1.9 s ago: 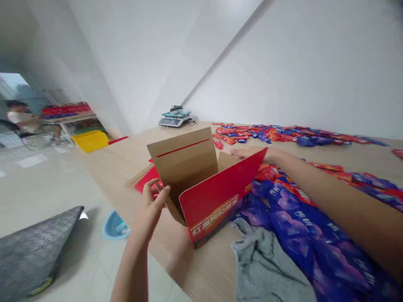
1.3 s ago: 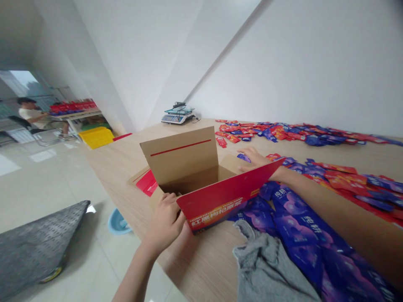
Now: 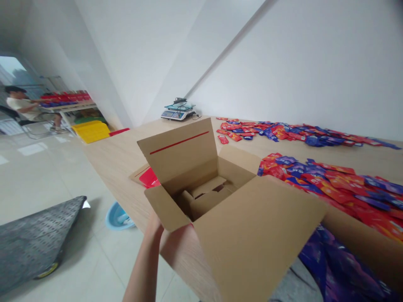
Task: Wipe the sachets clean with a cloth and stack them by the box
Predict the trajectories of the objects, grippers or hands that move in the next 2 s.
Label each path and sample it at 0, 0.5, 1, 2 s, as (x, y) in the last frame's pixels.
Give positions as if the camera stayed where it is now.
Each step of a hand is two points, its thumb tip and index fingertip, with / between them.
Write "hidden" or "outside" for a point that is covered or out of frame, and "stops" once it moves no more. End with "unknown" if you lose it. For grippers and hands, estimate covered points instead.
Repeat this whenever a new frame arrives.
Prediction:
left hand: (167, 191)/(169, 191) (154, 192)/(166, 185) (197, 230)/(211, 214) (252, 237)/(241, 227)

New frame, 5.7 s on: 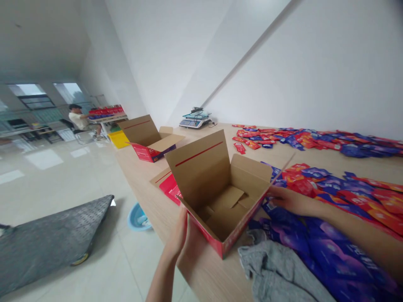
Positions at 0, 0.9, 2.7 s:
red cardboard box: (220, 201) (223, 202) (228, 198)
left hand: (185, 204)/(191, 201) (190, 215)/(199, 210) (235, 232)/(228, 234)

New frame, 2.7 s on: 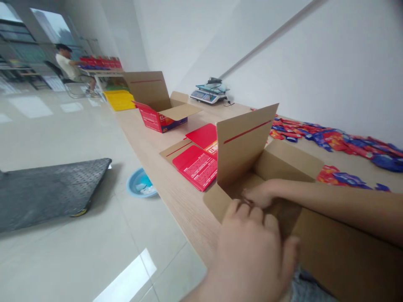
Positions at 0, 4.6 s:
red cardboard box: (258, 189) (224, 103)
red cardboard box: (196, 159) (251, 195)
left hand: (299, 242)/(275, 235) (244, 223)/(240, 235)
right hand: (253, 210)/(253, 209) (274, 166)/(266, 162)

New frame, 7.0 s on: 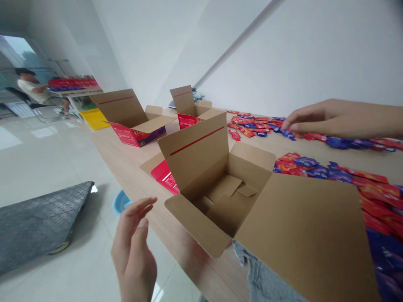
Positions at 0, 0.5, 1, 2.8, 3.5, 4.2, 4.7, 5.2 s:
red cardboard box: (224, 197) (220, 194) (221, 192) hidden (125, 172) (171, 140) (171, 135) (171, 135)
red cardboard box: (164, 174) (164, 174) (164, 174) (204, 149) (230, 140) (245, 114) (289, 108) hidden
left hand: (148, 216)/(153, 203) (224, 230)/(225, 232) (293, 260)/(249, 247) unknown
right hand: (256, 193)/(253, 189) (229, 206)/(231, 205) (228, 207)/(227, 207) (198, 183)/(199, 163) (221, 154)/(215, 151) (254, 124)/(254, 122) (265, 132)/(259, 128) outside

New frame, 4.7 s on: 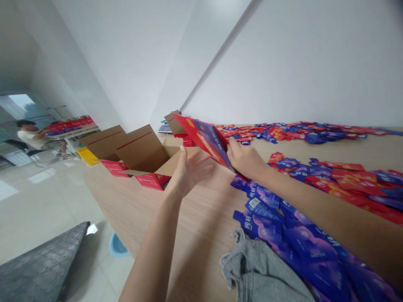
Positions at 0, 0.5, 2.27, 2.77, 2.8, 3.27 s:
red cardboard box: (205, 141) (281, 160) outside outside outside hidden
left hand: (183, 144)/(204, 153) (241, 189)/(239, 168) (294, 208)/(275, 183) (339, 241)/(333, 259) (337, 240)/(330, 259) (336, 238)/(328, 258)
right hand: (228, 148)/(225, 144) (358, 196)/(362, 154) unknown

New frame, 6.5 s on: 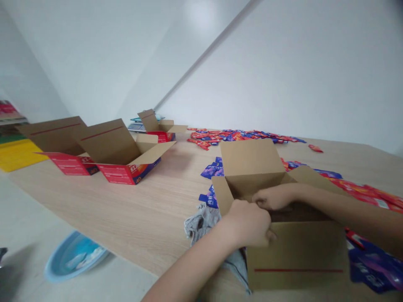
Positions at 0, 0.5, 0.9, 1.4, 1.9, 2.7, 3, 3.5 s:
red cardboard box: (268, 206) (196, 128) (189, 134) (184, 138) stops
grey cloth: (205, 228) (205, 228) (205, 228) (205, 228) (205, 228) (221, 230) (225, 217) (211, 197)
pile of purple and red sachets: (359, 218) (359, 218) (359, 218) (359, 218) (359, 218) (295, 206) (291, 196) (296, 193)
left hand: (277, 235)/(261, 228) (204, 132)/(199, 134) unknown
right hand: (262, 205)/(260, 209) (313, 127)/(306, 132) unknown

